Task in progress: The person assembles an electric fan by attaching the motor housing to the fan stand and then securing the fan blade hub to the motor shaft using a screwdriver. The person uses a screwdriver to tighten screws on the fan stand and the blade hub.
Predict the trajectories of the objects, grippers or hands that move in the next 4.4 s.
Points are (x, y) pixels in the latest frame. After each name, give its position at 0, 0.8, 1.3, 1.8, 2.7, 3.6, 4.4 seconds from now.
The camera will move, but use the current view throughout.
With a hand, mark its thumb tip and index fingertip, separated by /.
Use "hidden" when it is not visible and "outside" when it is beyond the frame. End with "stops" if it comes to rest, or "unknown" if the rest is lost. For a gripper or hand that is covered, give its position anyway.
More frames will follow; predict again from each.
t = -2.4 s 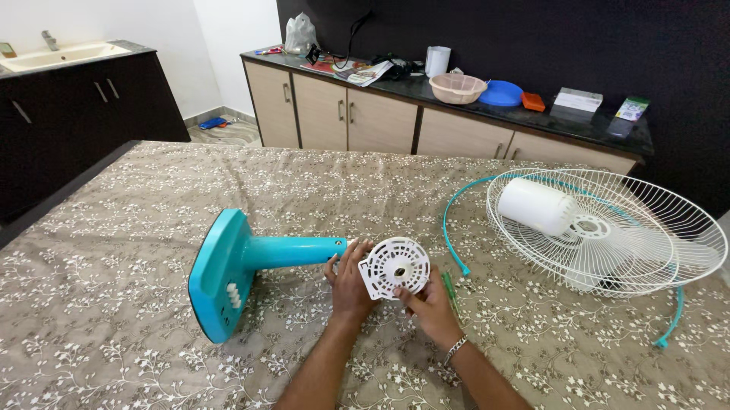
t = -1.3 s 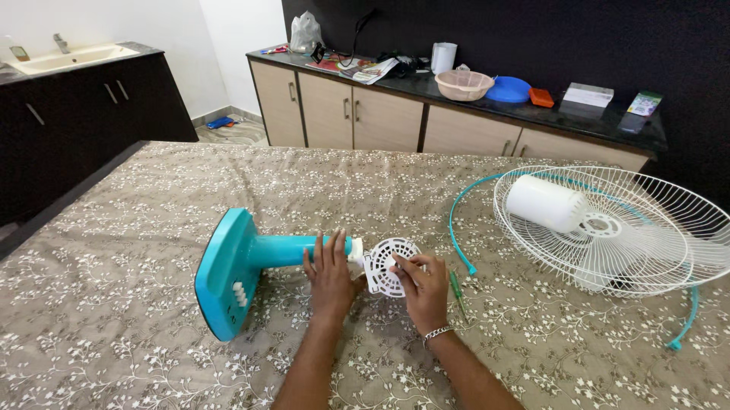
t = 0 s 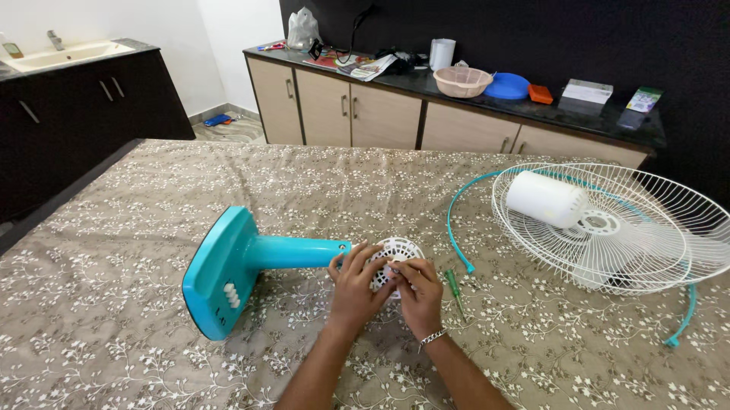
right hand: (395, 275)/(392, 263) (394, 309)/(403, 262) (389, 302)/(418, 256) (389, 299)/(419, 252) (388, 300)/(426, 254) (390, 297)/(424, 254) (455, 256)/(453, 260)

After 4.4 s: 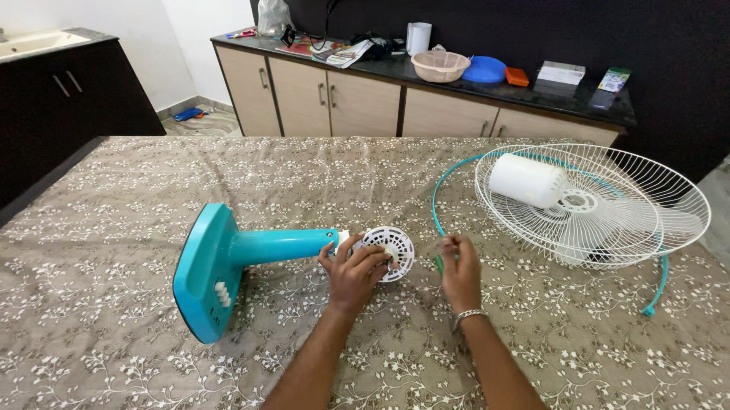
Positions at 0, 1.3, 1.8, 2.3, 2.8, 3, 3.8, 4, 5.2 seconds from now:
right hand: (445, 241)/(442, 246) (465, 260)/(473, 267) (432, 248)/(426, 255) (411, 249)/(406, 249) (396, 247)/(396, 244) (394, 246)/(395, 241) (392, 243)/(394, 243) (393, 245)/(396, 243) (418, 245)/(429, 250)

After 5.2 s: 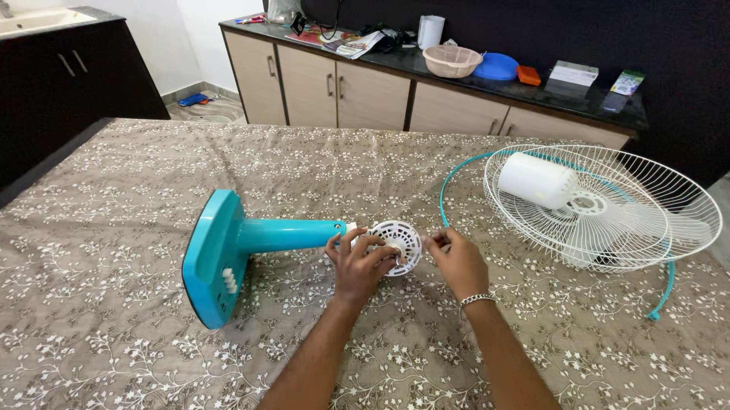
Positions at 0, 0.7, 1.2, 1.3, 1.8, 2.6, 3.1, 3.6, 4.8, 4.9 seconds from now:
green-handled screwdriver: hidden (449, 237) (421, 245) (420, 247) (413, 249) (404, 244) stops
right hand: (424, 241)/(433, 246) (440, 241)/(440, 243) (415, 249)/(423, 237) (418, 251)/(423, 239) (413, 253)/(416, 241) (404, 254)/(405, 240) (402, 259)/(395, 246) (401, 258)/(400, 242) (401, 267)/(399, 249) (401, 268)/(397, 250)

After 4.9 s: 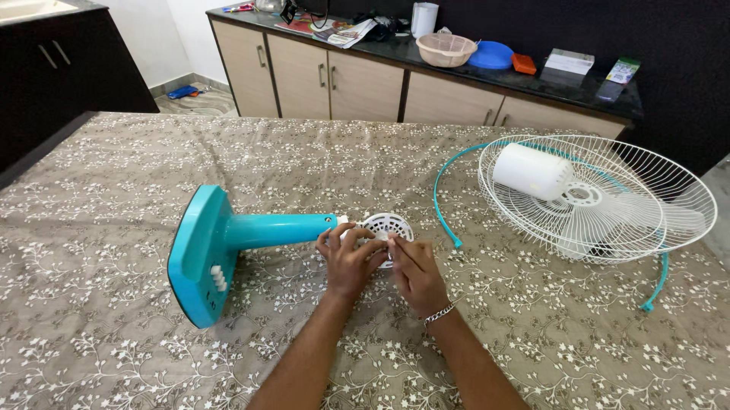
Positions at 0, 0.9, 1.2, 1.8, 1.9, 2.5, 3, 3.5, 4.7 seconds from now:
green-handled screwdriver: (394, 239) (391, 237) (394, 241) (394, 237) (395, 236) (446, 222) (449, 255) (458, 259) (426, 246)
left hand: (388, 254)/(381, 246) (387, 254)/(381, 245) (387, 253)/(380, 245) (389, 252)/(384, 245) (390, 253)/(385, 245) (391, 256)/(383, 247) (387, 252)/(383, 244) (387, 239)/(378, 233) (388, 244)/(381, 235)
right hand: (394, 260)/(388, 242) (393, 257)/(387, 235) (393, 259)/(386, 244) (392, 252)/(391, 232) (398, 255)/(391, 233) (437, 224)/(437, 213) (446, 263)/(440, 250) (455, 267)/(453, 253) (437, 255)/(431, 246)

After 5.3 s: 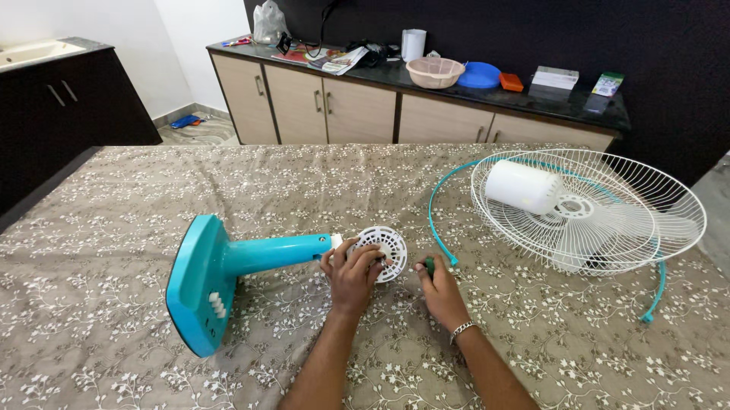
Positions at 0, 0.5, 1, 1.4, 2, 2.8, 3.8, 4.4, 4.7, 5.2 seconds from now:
green-handled screwdriver: (430, 266) (420, 274) (419, 273) (424, 273) (432, 272) (432, 273) (409, 253) (412, 260) stops
right hand: (419, 268)/(424, 268) (403, 269)/(402, 275) (403, 272)/(403, 281) (412, 271)/(407, 270) (415, 268)/(412, 268) (412, 271)/(409, 270) (395, 252)/(397, 252) (398, 257)/(398, 257) stops

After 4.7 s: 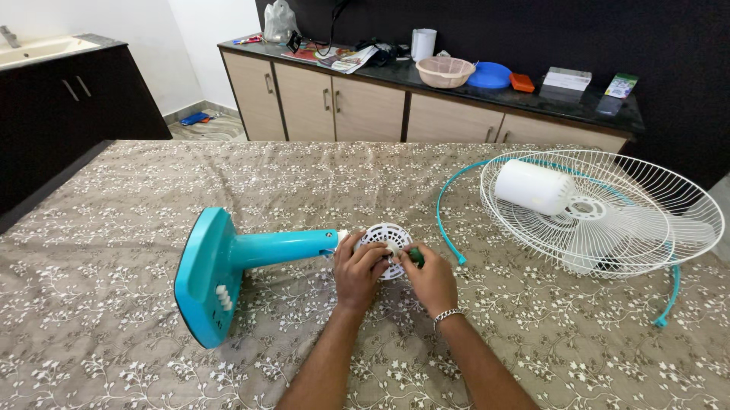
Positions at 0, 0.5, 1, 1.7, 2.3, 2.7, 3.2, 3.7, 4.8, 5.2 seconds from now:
green-handled screwdriver: (415, 256) (417, 259) (414, 259) (411, 261) (415, 263) (414, 266) (413, 266) (433, 267) (430, 263) (425, 265)
right hand: (401, 254)/(406, 253) (402, 258)/(405, 254) (398, 257)/(403, 253) (398, 263)/(402, 248) (398, 264)/(407, 252) (398, 259)/(403, 253) (402, 261)/(402, 250) (440, 252)/(429, 253) (419, 264)/(424, 257) (415, 266)/(420, 257)

